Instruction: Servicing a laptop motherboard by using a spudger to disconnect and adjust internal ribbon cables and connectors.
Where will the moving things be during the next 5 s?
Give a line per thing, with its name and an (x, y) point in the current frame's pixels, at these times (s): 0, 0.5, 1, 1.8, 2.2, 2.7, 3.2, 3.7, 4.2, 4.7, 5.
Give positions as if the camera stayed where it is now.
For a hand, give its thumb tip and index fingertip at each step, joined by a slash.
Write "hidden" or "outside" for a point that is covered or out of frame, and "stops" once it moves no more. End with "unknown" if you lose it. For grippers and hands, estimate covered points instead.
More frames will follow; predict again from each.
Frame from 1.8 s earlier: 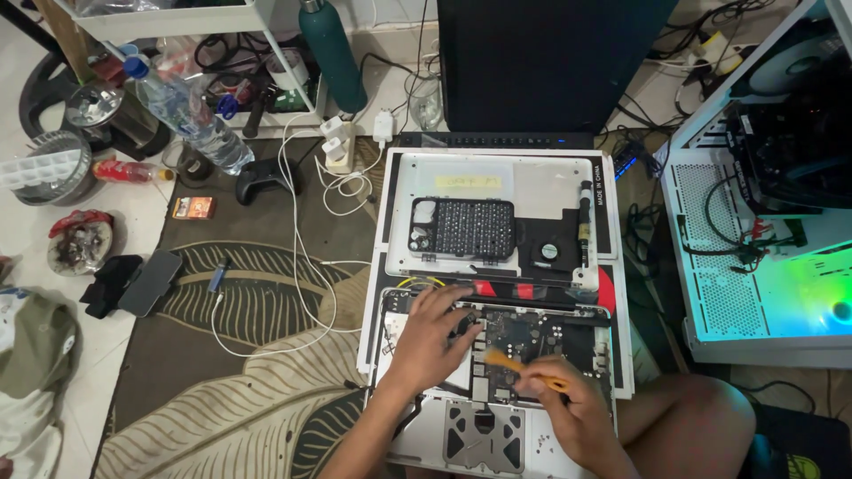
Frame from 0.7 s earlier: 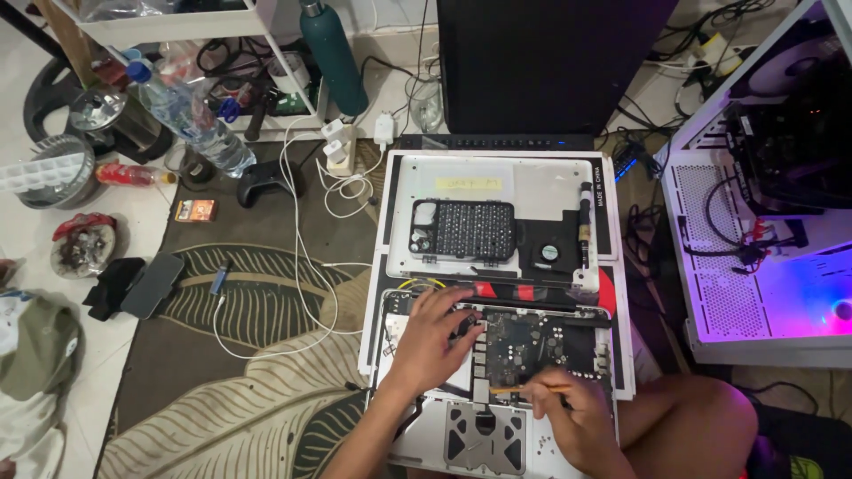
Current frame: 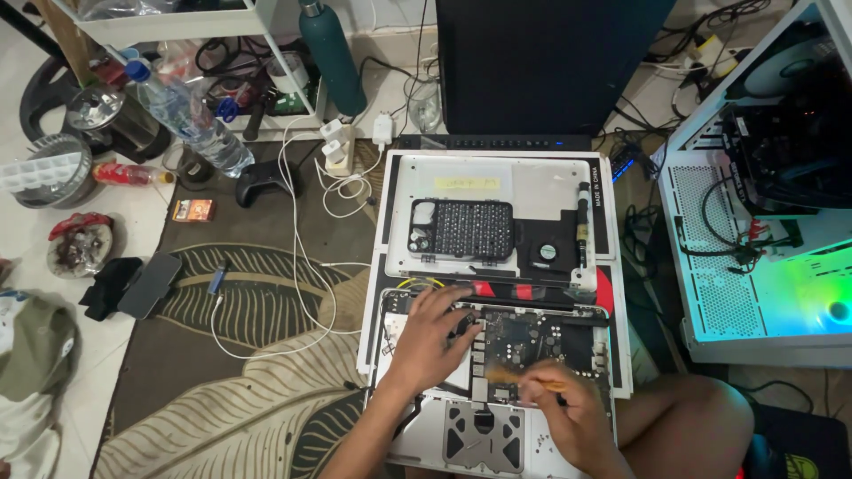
small orange cleaning brush: (524, 381) (523, 381) (520, 384) (522, 381) (523, 380) (524, 375) (527, 362) (525, 356) (522, 356) (526, 357) (531, 347)
right hand: (534, 389)/(524, 390) (532, 389)/(521, 389) (528, 391)/(518, 393) (533, 387)/(520, 389) (530, 386)/(520, 385) (532, 383)/(521, 381) (534, 375)/(523, 372) (533, 363)/(521, 360) (525, 368)/(518, 364) (529, 366)/(521, 360) (530, 361)/(524, 353)

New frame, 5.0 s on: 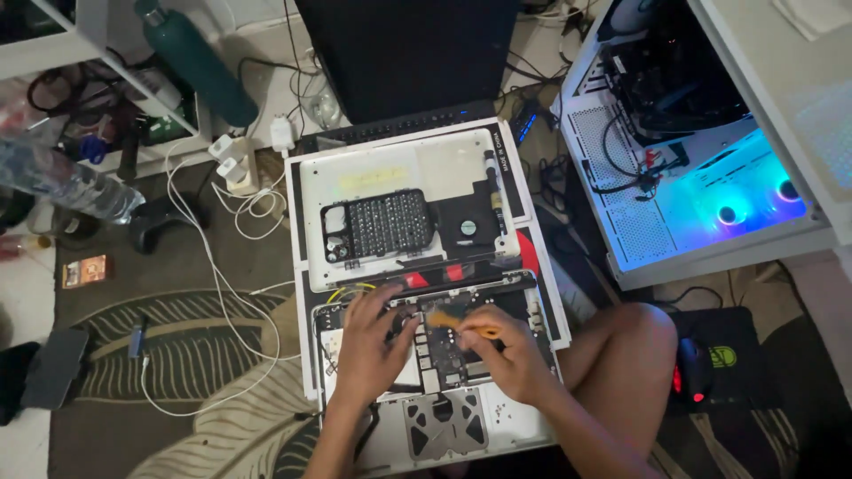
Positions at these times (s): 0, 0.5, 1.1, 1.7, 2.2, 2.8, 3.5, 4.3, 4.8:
small orange cleaning brush: (465, 326) (460, 339) (457, 337) (460, 336) (460, 337) (463, 339) (457, 342) (467, 358) (476, 370)
left hand: (418, 324)/(414, 314) (414, 326)/(413, 314) (411, 323)/(414, 314) (411, 324)/(416, 314) (412, 324)/(416, 314) (413, 325)/(415, 315) (416, 327)/(414, 318) (433, 345)/(416, 313) (430, 343)/(414, 313)
right hand: (467, 340)/(459, 334) (465, 339)/(455, 337) (464, 347)/(454, 342) (464, 349)/(453, 342) (466, 349)/(454, 343) (470, 351)/(458, 348) (466, 356)/(456, 354) (476, 369)/(466, 371) (481, 374)/(474, 376)

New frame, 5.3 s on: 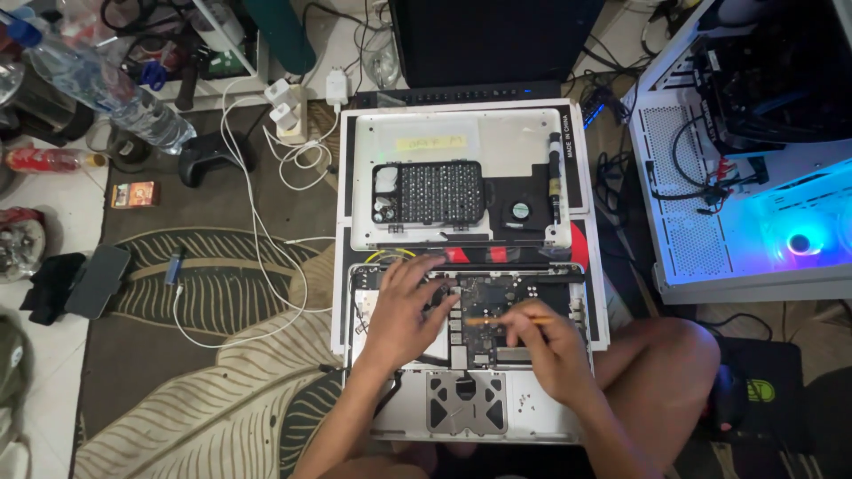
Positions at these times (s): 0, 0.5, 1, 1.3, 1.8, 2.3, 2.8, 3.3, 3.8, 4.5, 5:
small orange cleaning brush: (509, 319) (499, 312) (502, 313) (509, 316) (520, 315) (525, 322) (545, 318) (563, 304) (597, 294) (651, 298) (572, 300)
right hand: (517, 323)/(502, 324) (508, 325)/(494, 321) (507, 331)/(494, 323) (515, 323)/(500, 320) (521, 321)/(508, 323) (530, 324)/(517, 324) (551, 317)/(538, 317) (571, 307)/(557, 306) (612, 301)/(596, 296) (669, 297)/(648, 295) (571, 317)/(565, 293)

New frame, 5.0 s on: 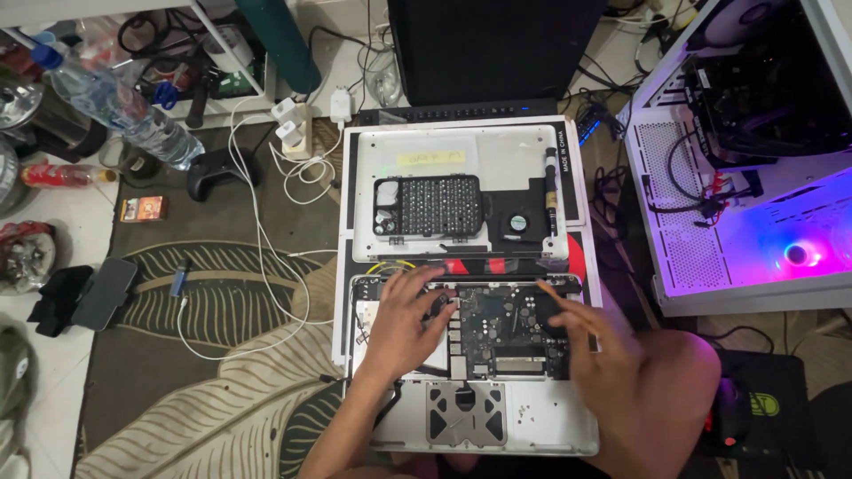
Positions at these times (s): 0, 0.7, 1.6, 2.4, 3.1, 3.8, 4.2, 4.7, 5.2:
small orange cleaning brush: (570, 307) (547, 335) (498, 333) (535, 336) (559, 324) (552, 321) (533, 340) (529, 341) (513, 355)
right hand: (569, 324)/(563, 300) (550, 334)/(540, 333) (501, 353)/(491, 343) (542, 338)/(531, 336) (568, 331)/(553, 332) (557, 333)/(544, 328) (540, 344)/(528, 341) (530, 350)/(521, 345) (514, 364)/(505, 359)

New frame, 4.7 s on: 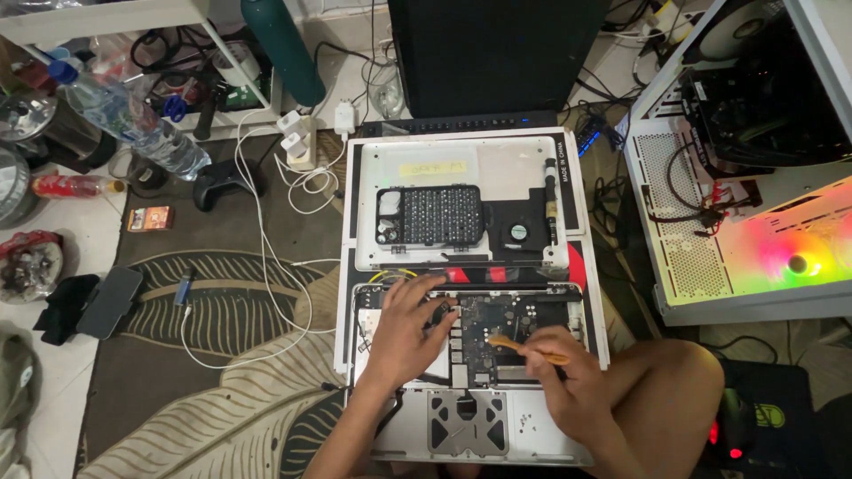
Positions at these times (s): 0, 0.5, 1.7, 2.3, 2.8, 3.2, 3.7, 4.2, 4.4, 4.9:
small orange cleaning brush: (528, 350) (513, 363) (527, 372) (529, 371) (527, 374) (539, 363) (598, 355) (626, 368) (614, 375) (637, 379)
right hand: (530, 359)/(520, 353) (514, 373)/(505, 368) (528, 372)/(522, 377) (533, 372)/(529, 377) (529, 373)/(527, 379) (546, 363)/(533, 361) (600, 354)/(592, 372) (636, 369)/(628, 363) (631, 376)/(618, 371) (648, 379)/(636, 375)

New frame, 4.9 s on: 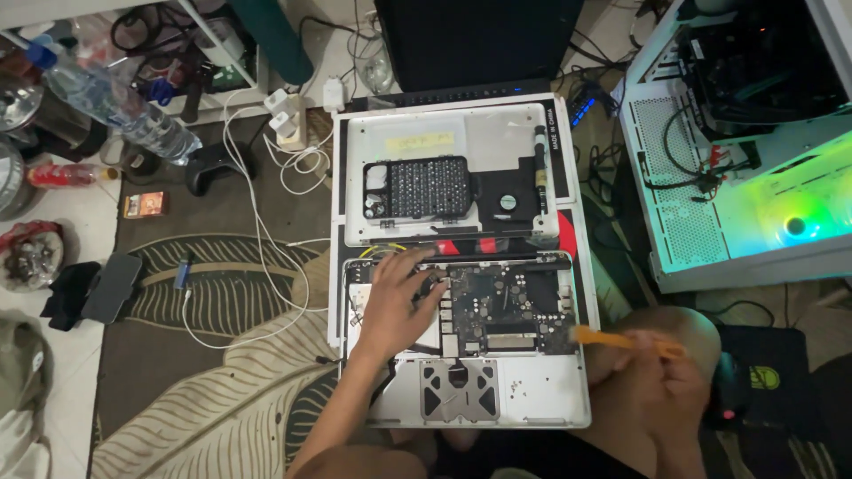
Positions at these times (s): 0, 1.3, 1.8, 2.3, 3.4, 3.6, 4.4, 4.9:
small orange cleaning brush: (628, 343) (605, 333) (604, 330) (623, 332) (615, 329) (608, 331) stops
right hand: (639, 344)/(628, 340) (621, 331)/(607, 327) (622, 331)/(611, 328) (634, 339)/(621, 333) (629, 328)/(616, 325) (623, 329)/(608, 326) (623, 333)/(609, 339) (625, 331)/(608, 327)

